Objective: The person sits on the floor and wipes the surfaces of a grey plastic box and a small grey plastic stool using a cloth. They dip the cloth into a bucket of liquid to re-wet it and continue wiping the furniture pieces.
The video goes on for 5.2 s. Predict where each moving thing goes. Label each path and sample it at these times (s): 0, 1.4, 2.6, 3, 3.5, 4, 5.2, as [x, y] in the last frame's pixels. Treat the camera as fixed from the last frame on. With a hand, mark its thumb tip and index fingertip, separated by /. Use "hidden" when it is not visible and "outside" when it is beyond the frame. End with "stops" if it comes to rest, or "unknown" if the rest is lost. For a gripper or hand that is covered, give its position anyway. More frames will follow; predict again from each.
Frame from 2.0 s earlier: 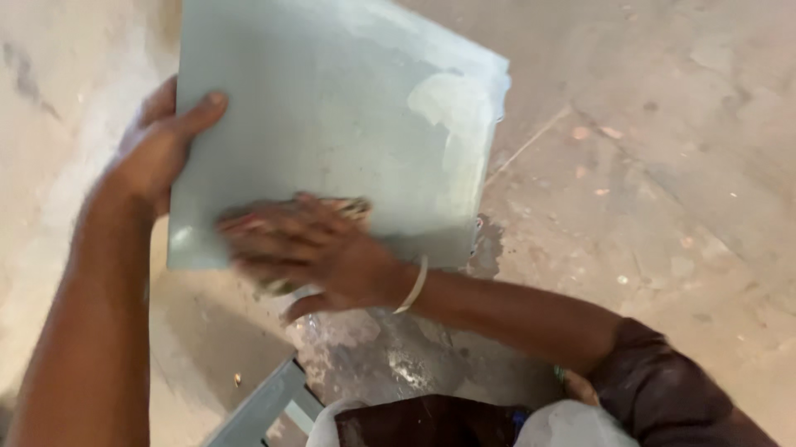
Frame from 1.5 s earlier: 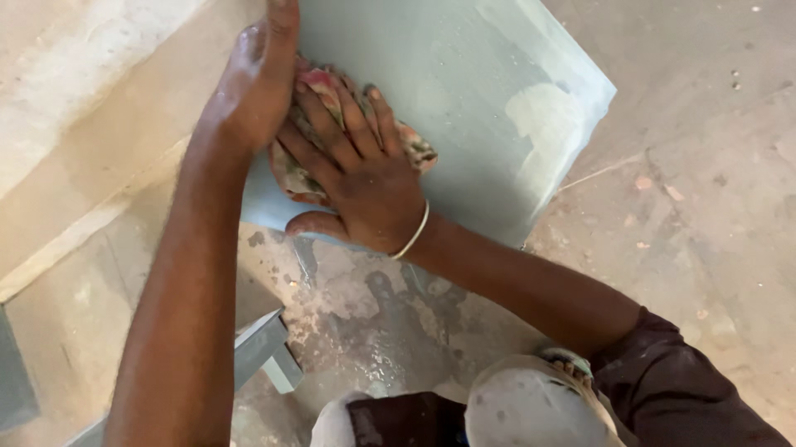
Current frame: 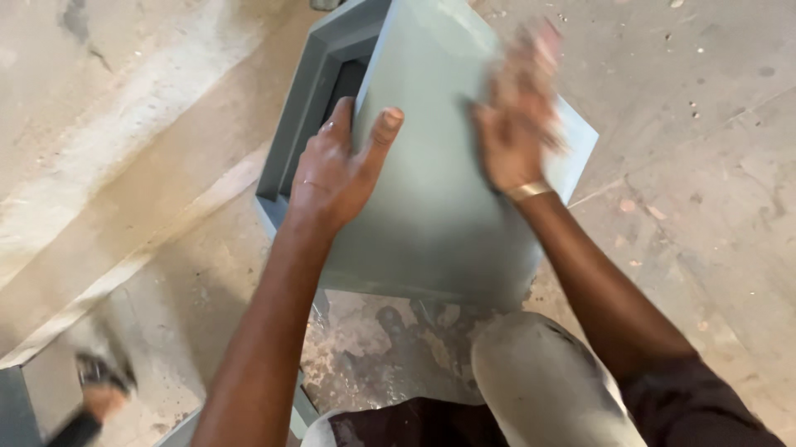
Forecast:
grey tapered open box: [423, 161] [467, 199] [304, 266] [267, 218] [254, 203] [286, 216] [284, 225]
crumpled stained cloth: [532, 87] [595, 219] [288, 165] [318, 120] [311, 115] [354, 279] [308, 123]
left hand: [393, 114]/[349, 111] [429, 262]/[405, 254] [279, 210]/[326, 204] [321, 195]/[330, 216] [301, 175]/[311, 201] [308, 171]/[342, 195] [214, 203]/[241, 209]
right hand: [474, 102]/[512, 49] [564, 277]/[580, 225] [315, 204]/[278, 145] [313, 154]/[324, 94] [317, 143]/[315, 108] [342, 311]/[345, 255] [284, 150]/[277, 102]

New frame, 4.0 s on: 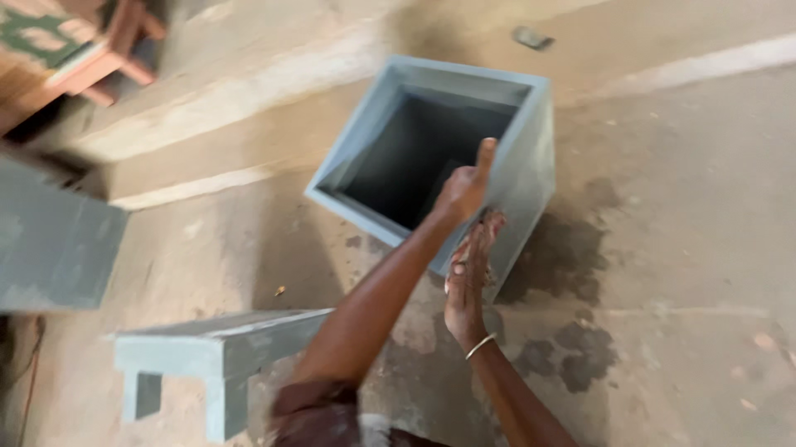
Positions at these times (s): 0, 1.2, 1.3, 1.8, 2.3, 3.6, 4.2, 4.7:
grey tapered open box: [442, 174] [455, 173] [457, 173] [449, 173] [450, 179] [445, 165] [409, 171] [396, 185]
crumpled stained cloth: [479, 248] [509, 106] [571, 150] [498, 266] [545, 266] [481, 81] [494, 251] [488, 287]
left hand: [491, 141]/[489, 184] [420, 124]/[423, 145] [410, 123]/[415, 144] [414, 112]/[422, 136] [439, 120]/[444, 147] [451, 115]/[454, 156] [510, 144]/[482, 161] [497, 150]/[467, 155]
right hand: [458, 267]/[478, 227] [478, 119]/[492, 80] [533, 143]/[552, 112] [444, 279]/[480, 235] [498, 240]/[538, 206] [469, 99]/[485, 60] [503, 269]/[498, 243] [471, 282]/[498, 251]

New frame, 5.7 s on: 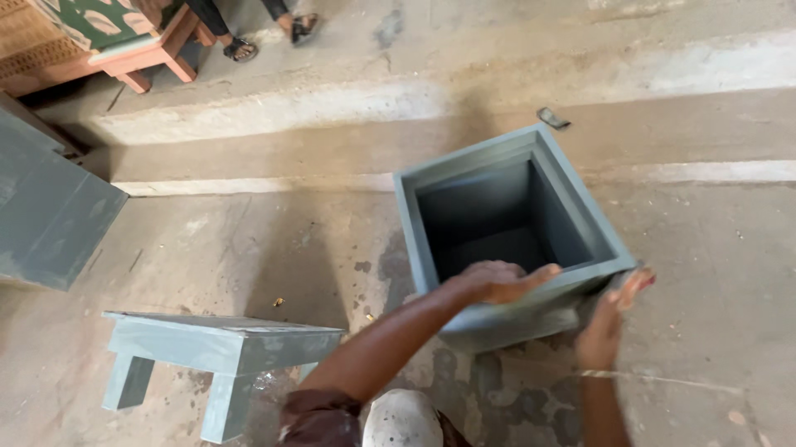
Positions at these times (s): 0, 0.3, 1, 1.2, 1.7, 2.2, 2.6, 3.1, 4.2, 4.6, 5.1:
grey tapered open box: [510, 236] [508, 242] [485, 272] [492, 269] [489, 269] [481, 264] stops
crumpled stained cloth: [628, 286] [646, 192] [616, 223] [582, 304] [601, 274] [638, 419] [600, 318] [600, 385] [602, 335] [627, 373] [592, 378]
left hand: [552, 272]/[518, 281] [586, 239]/[580, 270] [584, 257]/[574, 279] [587, 246]/[570, 266] [589, 242]/[569, 260] [592, 263]/[577, 240] [571, 310]/[576, 300] [598, 356]/[608, 333] [595, 357]/[594, 318] [621, 384]/[595, 300] [591, 336]/[568, 273]
right hand: [609, 295]/[607, 279] [635, 206]/[640, 187] [607, 240]/[604, 220] [600, 286]/[596, 261] [607, 273]/[602, 249] [692, 374]/[679, 343] [658, 332]/[635, 294] [655, 392]/[616, 344] [614, 388]/[615, 349] [672, 401]/[641, 348] [621, 394]/[617, 365]

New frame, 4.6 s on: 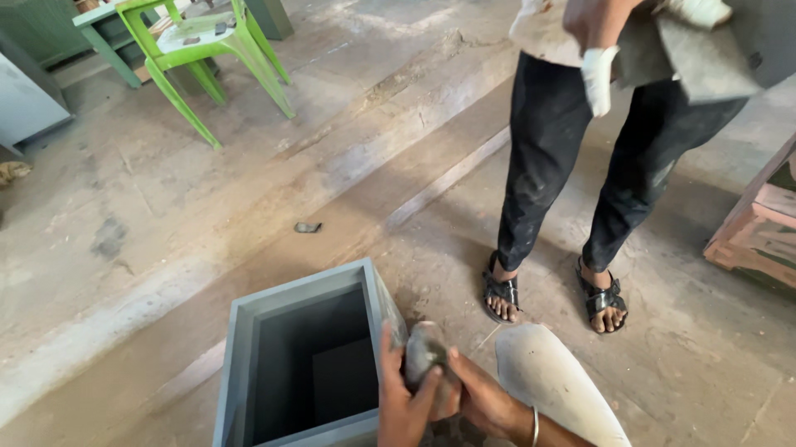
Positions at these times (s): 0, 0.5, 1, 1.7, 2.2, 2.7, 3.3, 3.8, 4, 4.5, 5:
grey tapered open box: [311, 360] [315, 370] [323, 371] [282, 372] [282, 379] [291, 369] [291, 372] [291, 371] [288, 373] [291, 380] [295, 369]
crumpled stained cloth: [427, 358] [431, 379] [419, 380] [267, 403] [222, 411] [256, 354] [212, 339] [233, 302] [320, 299] [281, 297] [376, 378]
left hand: [428, 368]/[381, 331] [410, 353]/[371, 326] [406, 355]/[369, 323] [235, 381]/[236, 372] [191, 395]/[222, 388] [227, 367]/[245, 356] [223, 380]/[235, 372] [244, 373]/[250, 366] [236, 377]/[243, 368] [232, 379]/[240, 374] [219, 368]/[248, 364]
right hand: [449, 352]/[426, 336] [447, 373]/[438, 357] [423, 406]/[420, 367] outside/[269, 412] outside/[231, 422] [272, 404]/[267, 359] [234, 387]/[231, 347] [245, 343]/[247, 307] [311, 322]/[308, 296] [272, 325]/[267, 298] [370, 410]/[365, 368]

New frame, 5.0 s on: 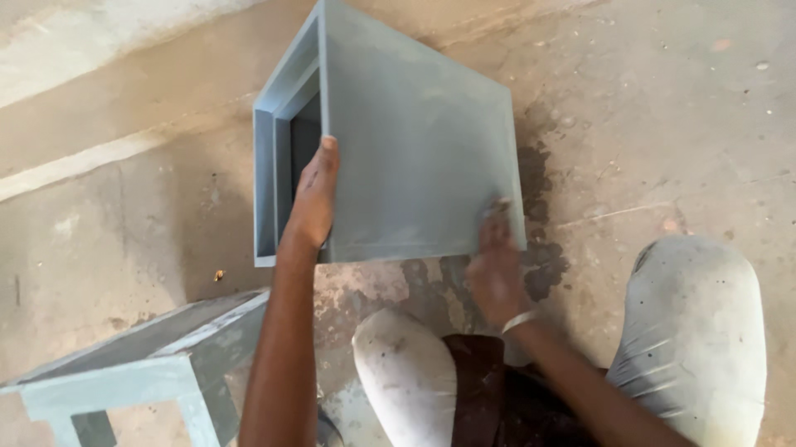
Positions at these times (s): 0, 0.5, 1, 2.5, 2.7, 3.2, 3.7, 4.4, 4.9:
grey tapered open box: [388, 149] [389, 146] [405, 153] [475, 181] stops
crumpled stained cloth: [498, 223] [529, 227] [553, 229] [381, 355] [334, 410] outside outside [149, 413] [83, 409]
round grey liquid container: [327, 432] [327, 432] [327, 432] [327, 432] [327, 432] outside outside outside outside
left hand: [326, 138]/[356, 140] [330, 133]/[373, 140] [494, 124]/[477, 95] [229, 423]/outside [257, 444]/outside outside outside outside outside

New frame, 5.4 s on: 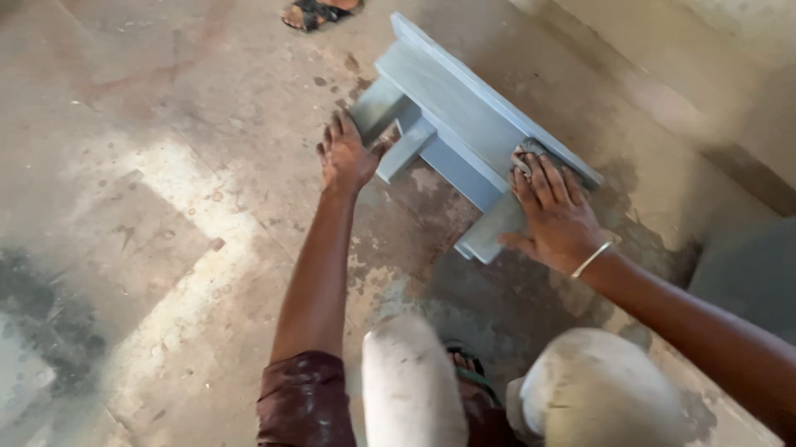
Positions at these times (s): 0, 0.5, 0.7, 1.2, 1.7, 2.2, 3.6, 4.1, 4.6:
crumpled stained cloth: [535, 168] [380, 35] [356, 5] [481, 94] [437, 54] [567, 191] [498, 110] [373, 64] [368, 53]
small grey stool: [470, 130] [470, 131] [461, 129] [460, 133] [480, 142] [469, 132] [471, 138] [481, 139] [482, 145]
left hand: [383, 145]/[340, 106] [364, 138]/[344, 119] [364, 136]/[344, 118] [364, 137]/[343, 114] [362, 139]/[343, 111] [363, 132]/[341, 112] [358, 137]/[337, 118] [357, 135]/[335, 118] [352, 146]/[337, 118]
right hand: [497, 233]/[515, 163] [343, 78]/[364, 25] [364, 14]/outside [509, 78]/[491, 58] [374, 133]/[399, 52] [536, 222]/[547, 189] [470, 151]/[482, 122] [362, 94]/[359, 60] [376, 89]/[372, 48]

